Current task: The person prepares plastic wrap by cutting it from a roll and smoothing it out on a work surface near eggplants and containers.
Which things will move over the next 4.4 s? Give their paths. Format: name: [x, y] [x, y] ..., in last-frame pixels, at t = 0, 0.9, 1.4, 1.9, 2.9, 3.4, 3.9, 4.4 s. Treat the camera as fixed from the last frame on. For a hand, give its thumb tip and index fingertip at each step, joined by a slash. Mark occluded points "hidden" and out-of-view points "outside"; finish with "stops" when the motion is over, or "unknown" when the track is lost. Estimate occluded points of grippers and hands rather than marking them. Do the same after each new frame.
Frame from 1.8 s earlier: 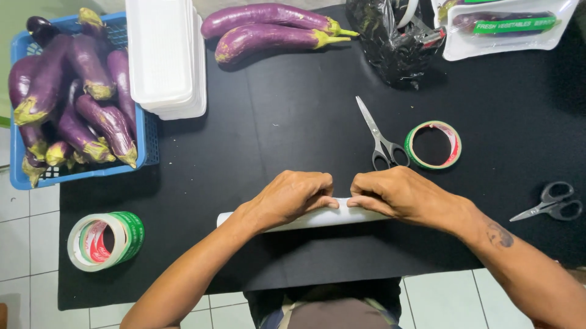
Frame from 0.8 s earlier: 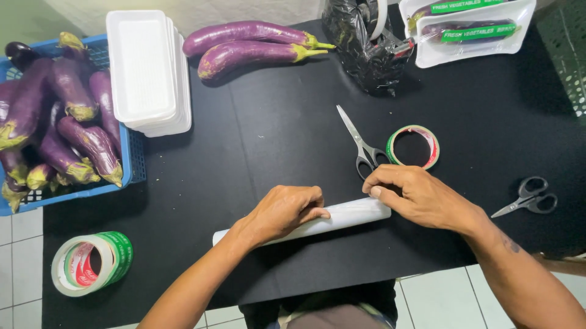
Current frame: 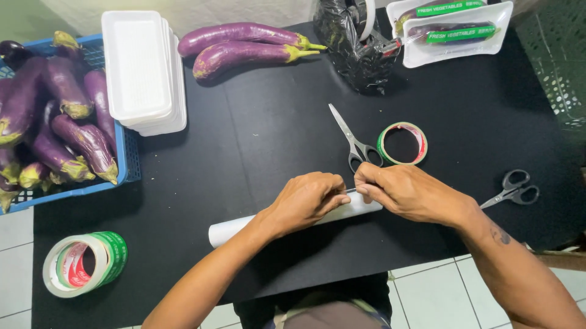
left hand: [348, 200]/[338, 198] [345, 200]/[337, 198] [323, 217]/[311, 211] [318, 223]/[306, 214] [301, 229]/[291, 220] [293, 204]/[277, 209] [281, 228]/[260, 226] [281, 229]/[268, 218]
right hand: [364, 188]/[370, 191] [350, 217]/[351, 193] [348, 213]/[361, 210] [347, 212]/[359, 212] [347, 211]/[356, 214] [349, 215]/[359, 211] [348, 216]/[357, 213] [350, 207]/[363, 208]

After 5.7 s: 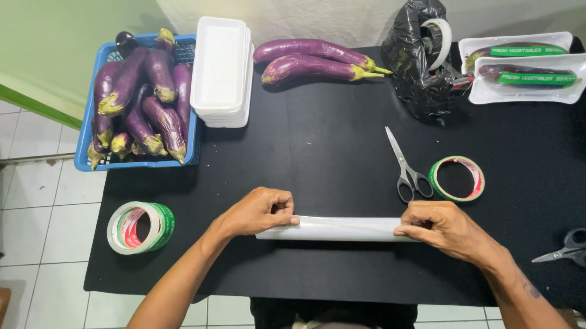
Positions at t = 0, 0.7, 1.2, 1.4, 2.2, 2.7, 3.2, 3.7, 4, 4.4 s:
roll of clear plastic wrap: [342, 229] [341, 232] [340, 232] [339, 230] [339, 223] [344, 197] [331, 178] [334, 205] [334, 212] [338, 215]
left hand: [298, 222]/[283, 220] [301, 216]/[282, 219] [292, 216]/[276, 218] [293, 218]/[275, 218] [284, 206]/[268, 207] [271, 188]/[256, 189] [269, 184]/[251, 190] [276, 241]/[270, 242] [273, 249]/[267, 247] [272, 260]/[267, 257]
right hand: [397, 232]/[412, 236] [395, 233]/[409, 236] [395, 233]/[406, 235] [395, 233]/[407, 236] [396, 233]/[410, 235] [416, 200]/[426, 195] [382, 183]/[401, 182] [390, 225]/[392, 225] [403, 237]/[395, 237] [406, 245]/[396, 245]

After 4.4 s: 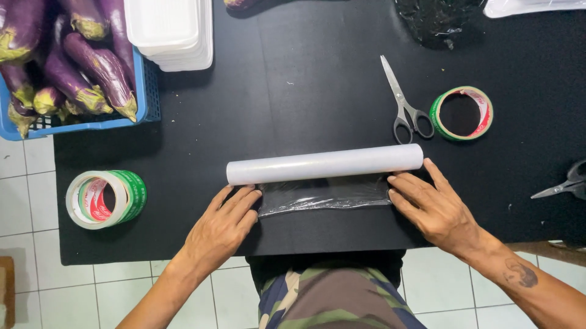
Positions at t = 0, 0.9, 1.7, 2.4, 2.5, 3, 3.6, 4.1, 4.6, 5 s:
roll of clear plastic wrap: [325, 164] [328, 162] [320, 163] [320, 163] [320, 163] [321, 154] [316, 94] [310, 62] [306, 38] [305, 11]
large black-handled scissors: [402, 102] [402, 102] [402, 102] [467, 90] [462, 106] [461, 119] stops
left hand: [256, 217]/[251, 214] [247, 222]/[249, 233] [331, 208]/[344, 204] [343, 208]/[364, 195] [343, 208]/[365, 194] [332, 208]/[347, 206] [335, 206]/[346, 178] [345, 212]/[360, 168] stops
right hand: [400, 192]/[390, 193] [415, 205]/[398, 206] [425, 123]/[428, 125] [463, 93]/[472, 89] [435, 104]/[470, 85] [322, 183]/[336, 135] [329, 30]/[331, 21] [289, 25]/outside [284, 1]/outside outside

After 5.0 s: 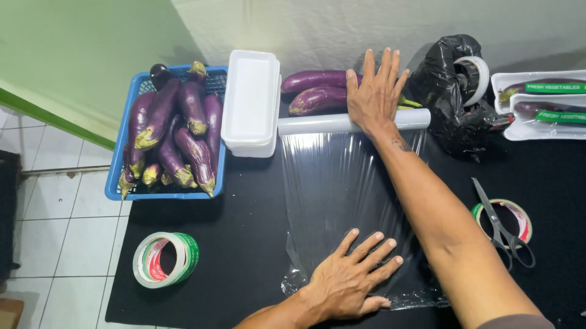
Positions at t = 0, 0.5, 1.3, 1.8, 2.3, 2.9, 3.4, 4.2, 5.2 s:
roll of clear plastic wrap: [353, 122] [356, 123] [314, 141] [303, 144] [358, 155] [359, 164] stops
left hand: [388, 305]/[400, 260] [370, 286]/[363, 253] [285, 298]/[285, 300] [278, 306]/[277, 311] [278, 320]/[277, 328] [405, 265]/[415, 242] [418, 271]/[425, 235] [276, 284]/[266, 289] [290, 311]/[285, 289]
right hand: [351, 72]/[370, 51] [400, 146]/[402, 132] [454, 305]/[456, 312] [462, 313]/[464, 324] [465, 327]/outside [468, 326]/outside outside/[466, 320] [371, 295]/[360, 280] [289, 240]/[284, 211]

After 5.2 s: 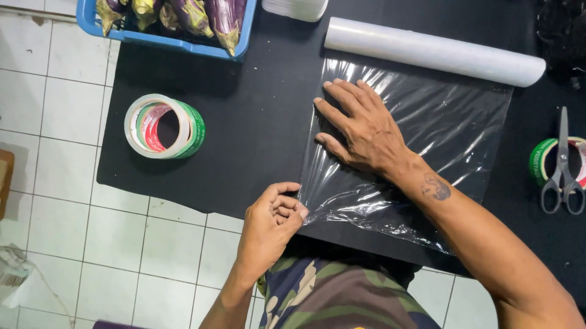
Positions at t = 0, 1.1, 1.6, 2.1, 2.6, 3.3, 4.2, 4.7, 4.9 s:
roll of clear plastic wrap: [434, 52] [434, 52] [419, 64] [427, 65] [425, 66] [428, 81] [420, 92] [420, 92] [425, 80]
left hand: [305, 210]/[300, 188] [296, 226]/[296, 208] [295, 218]/[303, 223] [294, 220]/[298, 224] [291, 216]/[297, 222] [290, 232]/[293, 236] [295, 252]/[289, 242] [403, 278]/[430, 253] [396, 272]/[453, 252]
right hand: [316, 136]/[318, 100] [489, 233]/[492, 227] [469, 259]/[464, 256] [465, 271]/[472, 258] [486, 262]/[481, 259] [472, 281]/[471, 277] [455, 297]/[463, 290] [431, 167]/[446, 131] [404, 120]/[449, 74]

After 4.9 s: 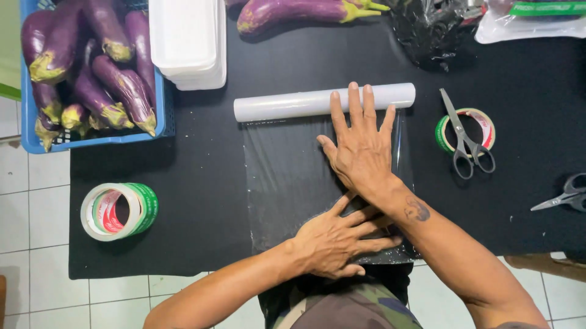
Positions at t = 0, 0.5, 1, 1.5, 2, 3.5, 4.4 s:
roll of clear plastic wrap: [324, 102] [322, 59] [321, 40] [319, 38] stops
left hand: [364, 274]/[401, 240] [361, 278]/[400, 239] [369, 255]/[401, 240] [369, 260]/[402, 240] [294, 84]/[292, 61] [300, 86]/[270, 54] [301, 214]/[277, 171]
right hand: [321, 139]/[334, 94] [298, 39]/outside outside outside [297, 74]/[298, 61] [367, 244]/[387, 194] [372, 202]/[392, 153]

